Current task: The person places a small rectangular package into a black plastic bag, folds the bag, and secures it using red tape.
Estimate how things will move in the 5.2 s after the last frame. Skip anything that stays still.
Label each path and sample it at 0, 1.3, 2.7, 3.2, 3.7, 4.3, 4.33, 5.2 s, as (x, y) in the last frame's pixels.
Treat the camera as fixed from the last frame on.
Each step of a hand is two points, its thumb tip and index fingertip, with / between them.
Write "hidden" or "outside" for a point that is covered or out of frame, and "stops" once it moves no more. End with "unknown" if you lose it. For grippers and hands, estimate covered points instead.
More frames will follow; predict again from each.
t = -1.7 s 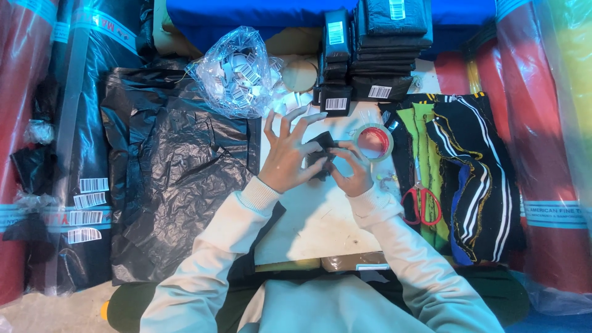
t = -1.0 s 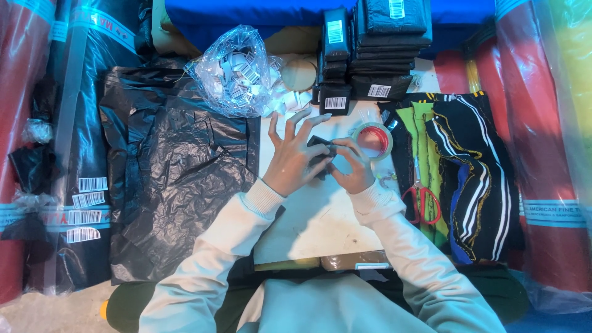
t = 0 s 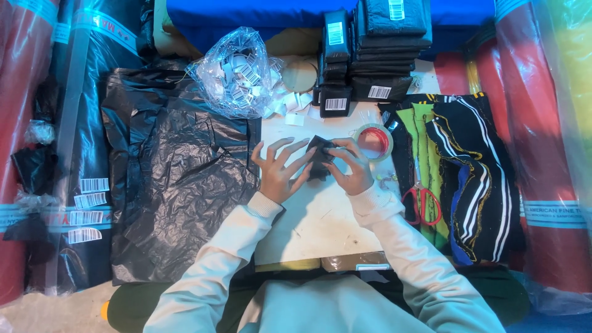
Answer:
left hand: (310, 163)/(313, 154) (323, 160)/(318, 154) (321, 153)/(320, 150) (320, 150)/(314, 133) (316, 147)/(315, 144) (318, 147)/(317, 139) stops
right hand: (326, 162)/(329, 153) (327, 158)/(330, 145) (325, 159)/(336, 146) (325, 151)/(329, 139) (327, 148)/(329, 143) (326, 152)/(332, 144) (326, 152)/(332, 144) (331, 143)/(329, 142)

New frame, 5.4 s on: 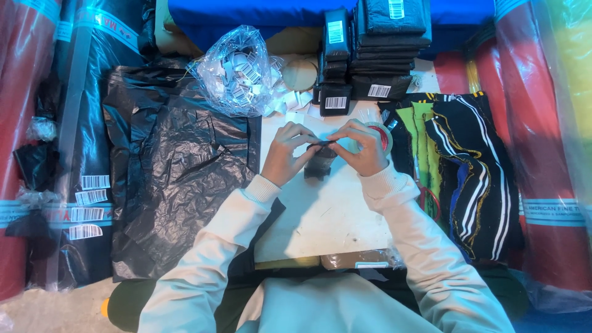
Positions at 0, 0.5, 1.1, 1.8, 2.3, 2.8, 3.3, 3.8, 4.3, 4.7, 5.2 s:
left hand: (317, 146)/(318, 142) (320, 143)/(322, 140) (323, 143)/(313, 132) (318, 135)/(321, 136) (321, 136)/(324, 127) (317, 143)/(318, 139) (318, 145)/(317, 142) (316, 143)/(315, 142) (318, 134)/(319, 140) stops

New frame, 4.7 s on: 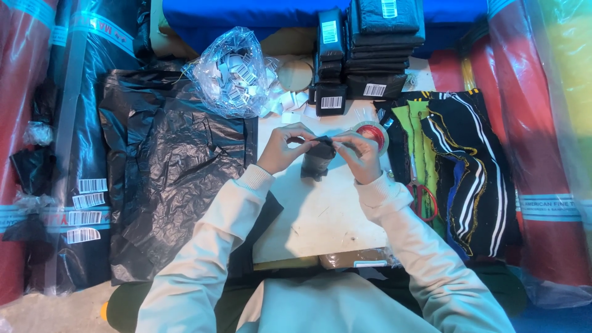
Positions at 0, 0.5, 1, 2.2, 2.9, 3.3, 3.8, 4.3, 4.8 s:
left hand: (315, 142)/(315, 142) (316, 142)/(318, 138) (317, 137)/(319, 136) (319, 137)/(323, 132) (321, 134)/(310, 128) (317, 137)/(315, 136) (320, 135)/(320, 136) (319, 131)/(316, 134) (321, 134)/(318, 128)
right hand: (335, 144)/(332, 141) (326, 137)/(329, 134) (325, 133)/(327, 126) (328, 150)/(338, 144) (328, 141)/(335, 139) (326, 144)/(332, 139) (325, 140)/(327, 137) (324, 143)/(327, 141) (323, 142)/(327, 144)

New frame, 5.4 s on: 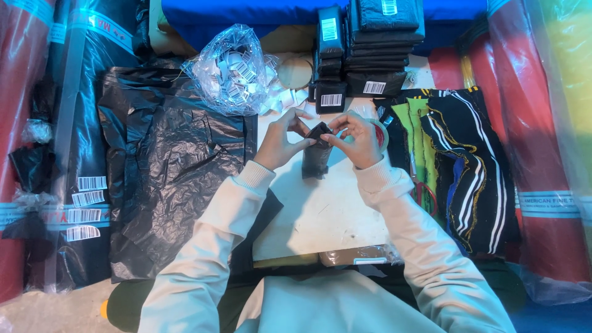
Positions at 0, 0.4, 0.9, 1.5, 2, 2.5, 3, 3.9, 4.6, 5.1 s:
left hand: (313, 142)/(311, 123) (312, 134)/(314, 130) (312, 134)/(314, 132) (318, 134)/(318, 130) (312, 131)/(316, 127) (314, 130)/(316, 128) (315, 128)/(315, 128) (313, 137)/(315, 131) (308, 139)/(317, 132) (313, 146)/(327, 145)
right hand: (323, 135)/(329, 126) (323, 135)/(325, 132) (323, 133)/(321, 138) (327, 130)/(325, 135) (323, 135)/(320, 135) (324, 128)/(323, 132) (325, 128)/(324, 131) (324, 135)/(323, 142) (326, 146)/(319, 149) (329, 157)/(325, 148)

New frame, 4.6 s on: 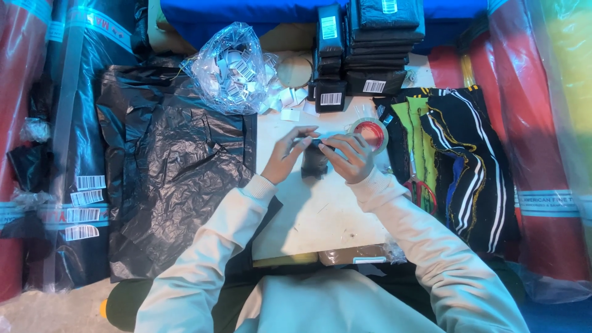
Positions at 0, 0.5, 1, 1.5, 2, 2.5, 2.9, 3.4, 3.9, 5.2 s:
small package wrapped in black plastic: (314, 158) (315, 161) (315, 160) (314, 160) (317, 159) (318, 160) (318, 161) (317, 156) (298, 143) (311, 147)
left hand: (308, 137)/(317, 130) (313, 144)/(326, 143) (317, 158)/(318, 143) (316, 164)/(311, 153) (321, 163)/(318, 143) (322, 158)/(321, 151) (321, 152)/(322, 147) (316, 146)/(320, 142) (271, 118)/(274, 111) (310, 144)/(311, 137)
right hand: (326, 144)/(318, 147) (329, 155)/(325, 147) (325, 158)/(323, 148) (322, 161)/(320, 154) (323, 156)/(319, 153) (323, 160)/(327, 146) (330, 148)/(329, 146) (319, 158)/(338, 131) (306, 168)/(309, 153) (319, 148)/(321, 138)

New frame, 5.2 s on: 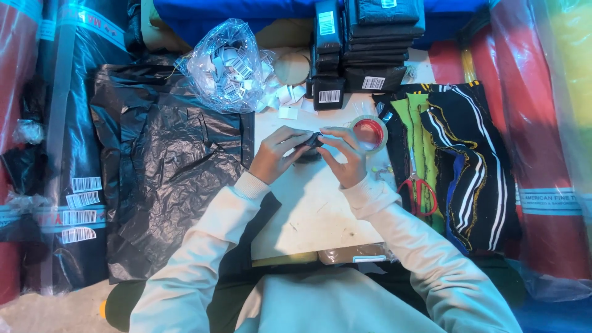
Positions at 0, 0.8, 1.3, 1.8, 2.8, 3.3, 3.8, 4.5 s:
left hand: (308, 145)/(308, 137) (305, 142)/(310, 140) (305, 141)/(305, 137) (305, 130)/(305, 128) (310, 146)/(306, 130) (307, 137)/(304, 127) (309, 151)/(300, 143) (298, 172)/(304, 155)
right hand: (317, 148)/(318, 139) (317, 138)/(318, 132) (318, 138)/(316, 134) (313, 127)/(313, 129) (312, 129)/(314, 134) (311, 135)/(310, 137) (317, 135)/(315, 129) (306, 158)/(303, 129)

